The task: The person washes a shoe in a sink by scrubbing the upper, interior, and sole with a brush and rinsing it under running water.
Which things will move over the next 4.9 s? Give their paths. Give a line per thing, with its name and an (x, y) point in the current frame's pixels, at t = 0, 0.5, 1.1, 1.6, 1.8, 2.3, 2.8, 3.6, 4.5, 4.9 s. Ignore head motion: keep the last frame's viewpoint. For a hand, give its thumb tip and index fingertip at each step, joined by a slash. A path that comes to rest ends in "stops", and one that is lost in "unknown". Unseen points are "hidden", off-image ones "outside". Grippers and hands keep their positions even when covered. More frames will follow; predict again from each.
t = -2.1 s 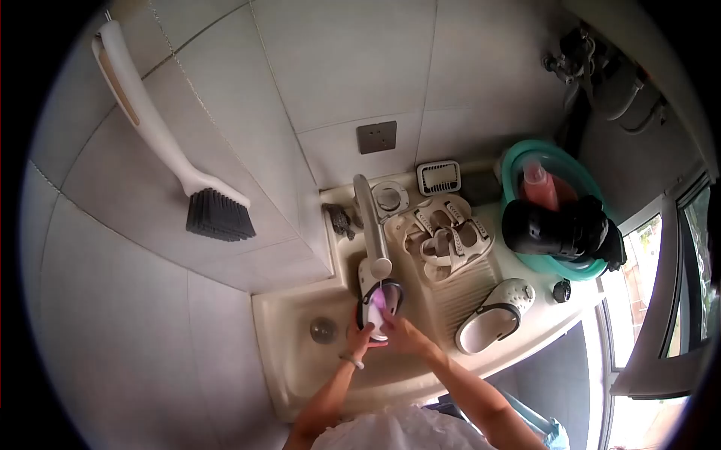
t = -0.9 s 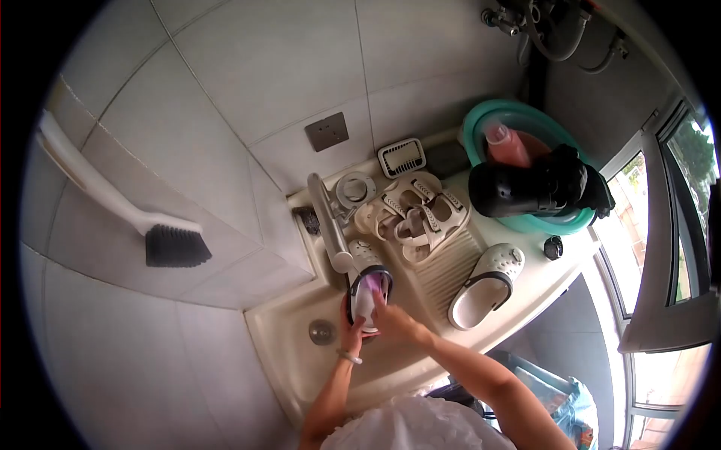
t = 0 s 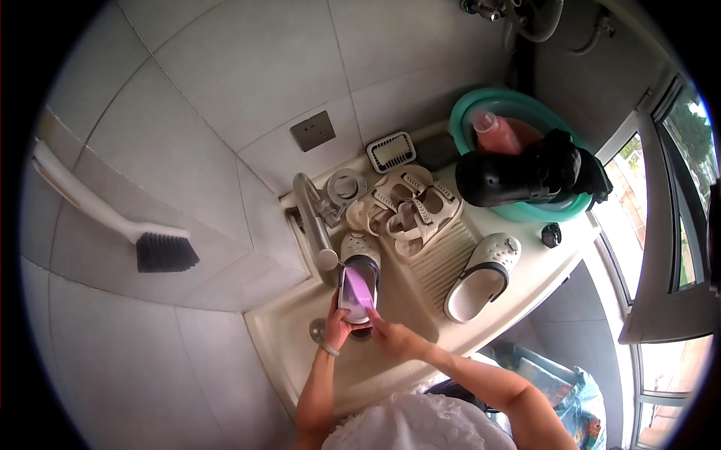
white clog with dark strap and sole: (358, 281) (353, 281) (372, 295) (381, 302) (375, 304) (374, 317) (366, 290) (348, 276) (360, 299) (354, 299)
purple scrub brush: (365, 299) (385, 301) (391, 284) (374, 289) (369, 282) (373, 292) (391, 271) (363, 266) (370, 284) (366, 254)
left hand: (346, 311)/(343, 287) (334, 305)/(340, 294) (359, 282)/(350, 265) (355, 269)/(353, 263) (354, 271)/(345, 264) (368, 289)/(353, 277) (368, 292)/(364, 268) (354, 275)/(349, 270) (351, 307)/(356, 304) (378, 334)/(372, 322)
right hand: (374, 332)/(369, 302) (410, 332)/(396, 309) (409, 316)/(403, 299) (382, 313)/(381, 294) (375, 301)/(374, 286) (383, 314)/(376, 292) (405, 289)/(400, 275) (375, 296)/(371, 277) (379, 303)/(379, 291) (352, 282)/(369, 259)

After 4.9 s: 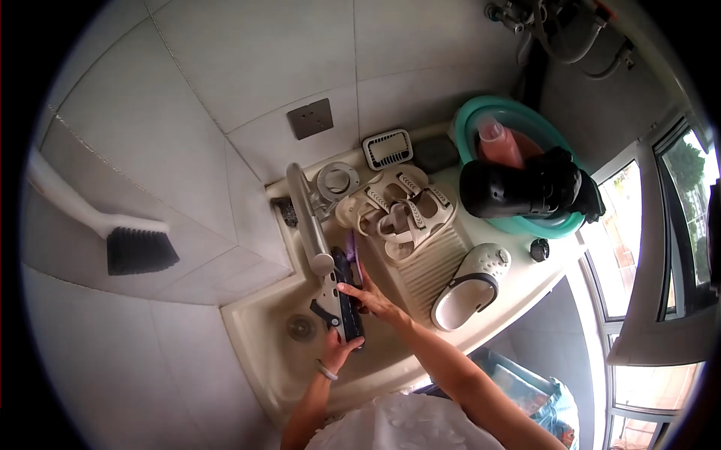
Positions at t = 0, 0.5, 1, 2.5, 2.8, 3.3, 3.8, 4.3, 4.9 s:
white clog with dark strap and sole: (339, 300) (348, 296) (342, 297) (355, 323) (353, 320) (340, 315) (350, 307) (347, 288) (354, 299)
purple scrub brush: (355, 254) (342, 261) (354, 308) (357, 274) (352, 272) (368, 287) (374, 307) (382, 332) (379, 323)
left hand: (362, 338)/(355, 325) (326, 284)/(314, 279) (334, 322)/(311, 302) (355, 299)/(340, 279) (352, 297)/(329, 273) (341, 294)/(312, 270) (347, 288)/(327, 267) (325, 254)/(330, 248) (328, 299)/(329, 290)
right hand: (340, 284)/(357, 259) (348, 316)/(347, 261) (372, 327)/(363, 307) (362, 303)/(358, 280) (360, 300)/(355, 279) (372, 305)/(369, 291) (352, 255)/(349, 257) (358, 295)/(368, 268) (376, 278)/(366, 274)

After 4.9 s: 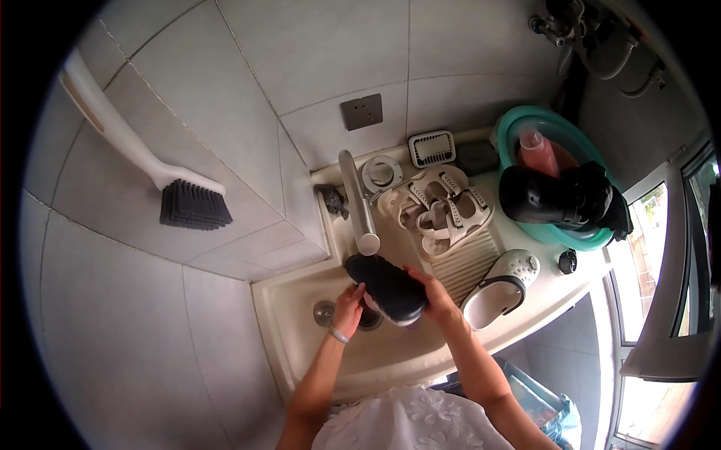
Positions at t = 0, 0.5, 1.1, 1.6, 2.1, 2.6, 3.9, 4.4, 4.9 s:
white clog with dark strap and sole: (386, 289) (364, 290) (341, 297) (350, 296) (352, 291) (361, 293) (354, 289) (357, 286) (364, 292)
purple scrub brush: (407, 316) (405, 312) (396, 290) (394, 263) (370, 284) (395, 244) (393, 252) (383, 291) (386, 270)
left hand: (362, 286)/(363, 277) (362, 300)/(372, 288) (348, 294)/(354, 287) (351, 286)/(369, 274) (340, 285)/(374, 274) (322, 293)/(357, 280) (348, 277)/(365, 269) (372, 266)/(381, 263) (366, 269)/(379, 264)
right hand: (410, 271)/(401, 265) (405, 269)/(394, 280) (401, 303)/(398, 289) (391, 279)/(388, 266) (377, 294)/(374, 289) (392, 264)/(394, 244) (378, 264)/(393, 241) (398, 303)/(388, 284) (396, 298)/(385, 279)

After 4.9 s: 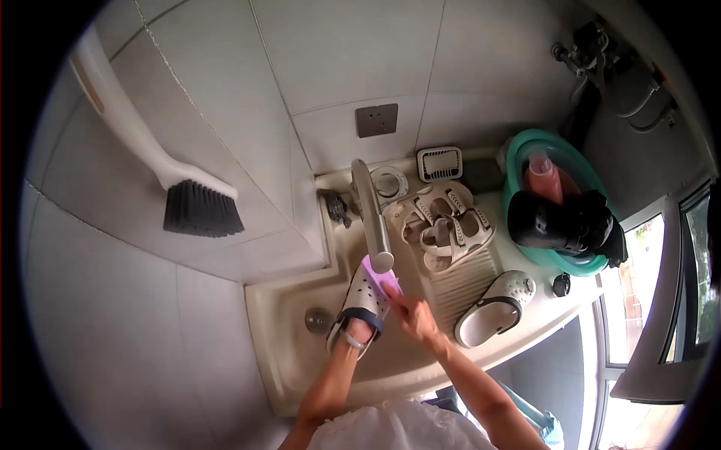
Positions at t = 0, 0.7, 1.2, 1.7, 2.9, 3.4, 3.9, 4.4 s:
white clog with dark strap and sole: (363, 304) (361, 301) (377, 301) (353, 283) hidden hidden hidden hidden
purple scrub brush: (388, 283) (376, 294) (376, 293) (377, 293) (385, 266) (414, 294) (406, 280) (385, 294)
left hand: (367, 281)/(379, 277) (367, 283)/(372, 286) (390, 301)/(392, 306) (372, 281)/(375, 279) unknown
right hand: (396, 312)/(387, 293) (387, 310)/(379, 297) (388, 316)/(379, 297) (384, 315)/(377, 297) (396, 278)/(386, 264) (422, 315)/(420, 294) (407, 300)/(399, 283) (391, 310)/(385, 292)

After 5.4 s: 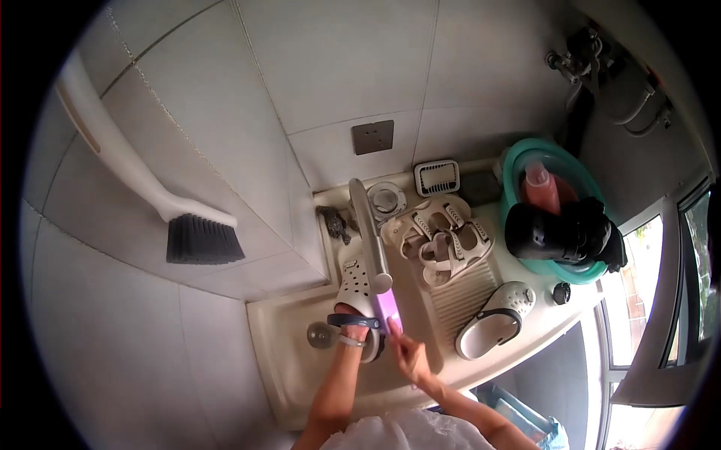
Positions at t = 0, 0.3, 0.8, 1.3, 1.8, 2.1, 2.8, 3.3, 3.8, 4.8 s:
white clog with dark strap and sole: (356, 299) (357, 300) (367, 311) (351, 313) (354, 314) (356, 316) (363, 313) (364, 313) (353, 310) (364, 307)
purple scrub brush: (390, 317) (386, 313) (396, 281) (379, 307) (393, 298) (396, 295) (396, 293) (401, 290) (392, 301) (396, 289)
left hand: (372, 290)/(368, 281) (353, 284)/(362, 279) (362, 285)/(376, 280) (358, 296)/(372, 294) (361, 296)/(374, 294) (362, 298)/(375, 294) (359, 296)/(375, 282) (347, 301)/(365, 285) (355, 323)/(359, 307) (359, 333)/(358, 322)
right hand: (396, 326)/(396, 307) (393, 322)/(390, 304) (397, 305)/(395, 286) (389, 321)/(382, 303) (394, 319)/(388, 305) (396, 318)/(392, 303) (394, 315)/(395, 294) (398, 298)/(407, 276) (373, 303)/(391, 281) (375, 292)/(405, 273)

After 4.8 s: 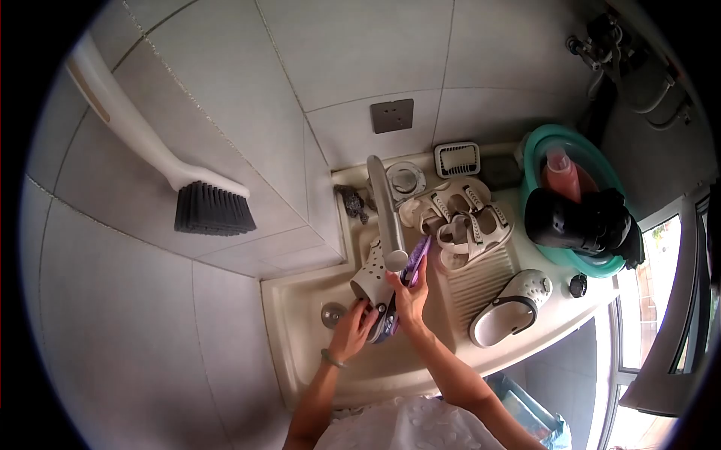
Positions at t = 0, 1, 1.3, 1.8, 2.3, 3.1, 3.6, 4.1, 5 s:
white clog with dark strap and sole: (379, 288) (384, 278) (380, 278) (380, 278) (383, 288) (382, 279) (396, 283) (397, 272) (384, 268)
purple scrub brush: (412, 270) (414, 271) (405, 278) (397, 274) (414, 265) (419, 300) (435, 275) (435, 260) (408, 282)
left hand: (372, 314)/(372, 303) (393, 286)/(396, 289) (383, 286)/(388, 287) (382, 289)/(385, 290) (380, 297)/(383, 296) (372, 279)/(377, 279) (384, 281)/(391, 274) (385, 251)/(397, 254) (402, 269)/(387, 252)
right hand: (390, 272)/(422, 254) (404, 291)/(402, 284) (403, 285)/(401, 280) (404, 287)/(401, 279) (408, 278)/(408, 275) (408, 318)/(423, 290) (419, 285)/(438, 260) (414, 280)/(441, 247) (407, 300)/(403, 278)

